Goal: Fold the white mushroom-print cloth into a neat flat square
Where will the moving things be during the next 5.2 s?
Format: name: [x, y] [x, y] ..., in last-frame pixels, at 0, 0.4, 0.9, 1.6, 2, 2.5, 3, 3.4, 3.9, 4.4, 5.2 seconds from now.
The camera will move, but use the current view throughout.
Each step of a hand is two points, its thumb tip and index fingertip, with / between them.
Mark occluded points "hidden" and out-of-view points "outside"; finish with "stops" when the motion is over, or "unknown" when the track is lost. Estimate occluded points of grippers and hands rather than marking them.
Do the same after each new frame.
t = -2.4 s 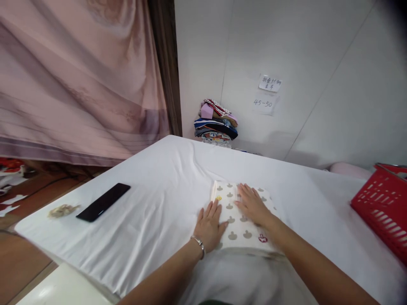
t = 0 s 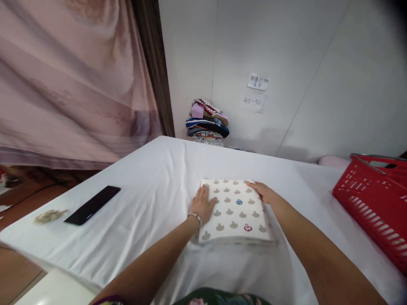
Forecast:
white mushroom-print cloth: [234, 210] [234, 209] [239, 170] [234, 196] [234, 196] [234, 199] [234, 200] stops
left hand: [214, 199]/[208, 189] [211, 185]/[204, 172] [212, 156]/[209, 147] [211, 220]/[218, 206] [213, 211]/[221, 208] [210, 221]/[219, 216] [225, 215]/[224, 202] [209, 195]/[208, 195] [211, 191]/[210, 189] [210, 188]/[208, 181] [213, 182]/[208, 182]

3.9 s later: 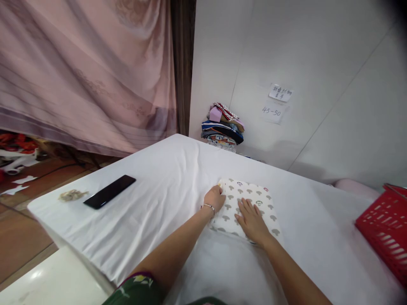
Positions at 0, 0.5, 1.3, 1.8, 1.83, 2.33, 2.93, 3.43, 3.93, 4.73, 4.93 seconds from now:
left hand: [223, 196]/[221, 194] [222, 193]/[220, 185] [225, 187]/[220, 186] [222, 181]/[224, 181] [222, 181]/[224, 180] [222, 182]/[224, 181] [224, 183]/[225, 184] [225, 181]/[223, 185] [227, 183]/[225, 177] [234, 197]/[228, 185] [234, 197]/[228, 185]
right hand: [237, 215]/[238, 202] [237, 216]/[237, 203] [247, 203]/[249, 194] [247, 203]/[249, 194] [247, 203]/[249, 194] [247, 203]/[249, 194] [247, 203]/[248, 194] [247, 202]/[248, 194] [247, 202]/[248, 193] [245, 198]/[245, 190] [257, 199]/[258, 191]

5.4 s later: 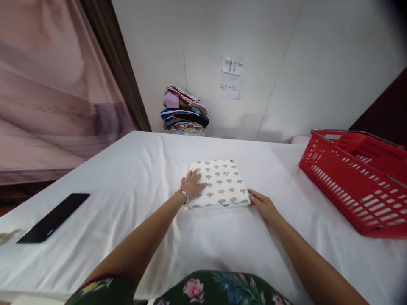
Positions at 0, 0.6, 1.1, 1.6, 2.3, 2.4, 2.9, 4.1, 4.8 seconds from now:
white mushroom-print cloth: [218, 182] [216, 185] [215, 187] [210, 187] stops
left hand: [206, 184]/[202, 176] [189, 208]/[196, 196] [189, 210]/[188, 196] [189, 204]/[186, 202] [190, 205]/[187, 202] [189, 205]/[187, 203] [189, 204]/[186, 208] [187, 204]/[186, 203] [186, 203]/[187, 204]
right hand: [250, 197]/[247, 190] [246, 203]/[242, 192] [243, 205]/[238, 192] [202, 170]/[199, 166] [196, 169]/[194, 165] [195, 169]/[195, 166] [192, 168]/[193, 166] [189, 167]/[189, 162] [187, 178]/[188, 172]

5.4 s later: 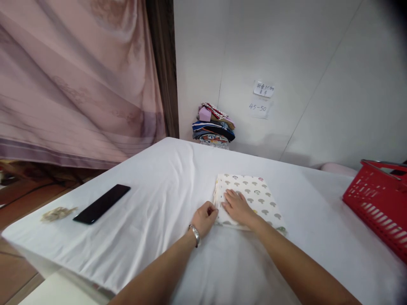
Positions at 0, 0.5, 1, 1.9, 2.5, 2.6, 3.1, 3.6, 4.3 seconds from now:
left hand: [215, 210]/[214, 213] [220, 193]/[219, 194] [222, 191]/[219, 193] [222, 188]/[218, 188] [222, 190]/[220, 193] [221, 186]/[219, 192] [219, 191]/[217, 188] [221, 190]/[218, 184] [222, 184]/[218, 182]

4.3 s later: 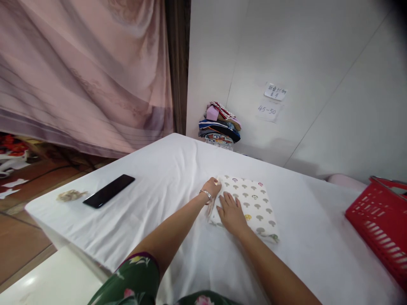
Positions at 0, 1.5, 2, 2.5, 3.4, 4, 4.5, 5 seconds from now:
white mushroom-print cloth: [243, 208] [243, 204] [244, 201] [242, 204] [260, 212] stops
right hand: [219, 207]/[220, 197] [202, 228]/[204, 206] [242, 223]/[238, 208] [269, 216]/[268, 208] [264, 235]/[257, 228] [256, 251]/[256, 244] [257, 249]/[255, 247] [254, 250]/[252, 245]

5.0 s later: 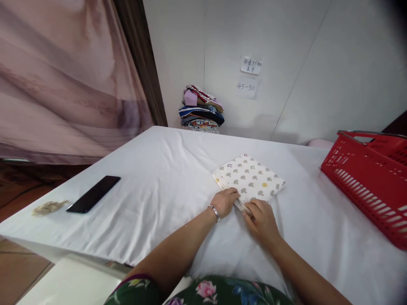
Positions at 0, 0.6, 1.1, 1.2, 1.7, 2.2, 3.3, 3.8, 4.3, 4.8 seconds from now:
left hand: [235, 199]/[242, 197] [218, 172]/[216, 169] [226, 174]/[225, 167] [235, 182]/[234, 173] [236, 187]/[236, 179] [221, 176]/[214, 166] [237, 184]/[231, 188] [230, 183]/[227, 190] [228, 184]/[225, 183] [228, 186]/[226, 183]
right hand: [247, 212]/[245, 209] [246, 213]/[241, 206] [246, 214]/[240, 205] [246, 215]/[240, 206] [249, 190]/[248, 181] [267, 189]/[275, 181] [244, 183]/[242, 177] [226, 207]/[225, 188] [236, 184]/[231, 179] [226, 159]/[228, 163]

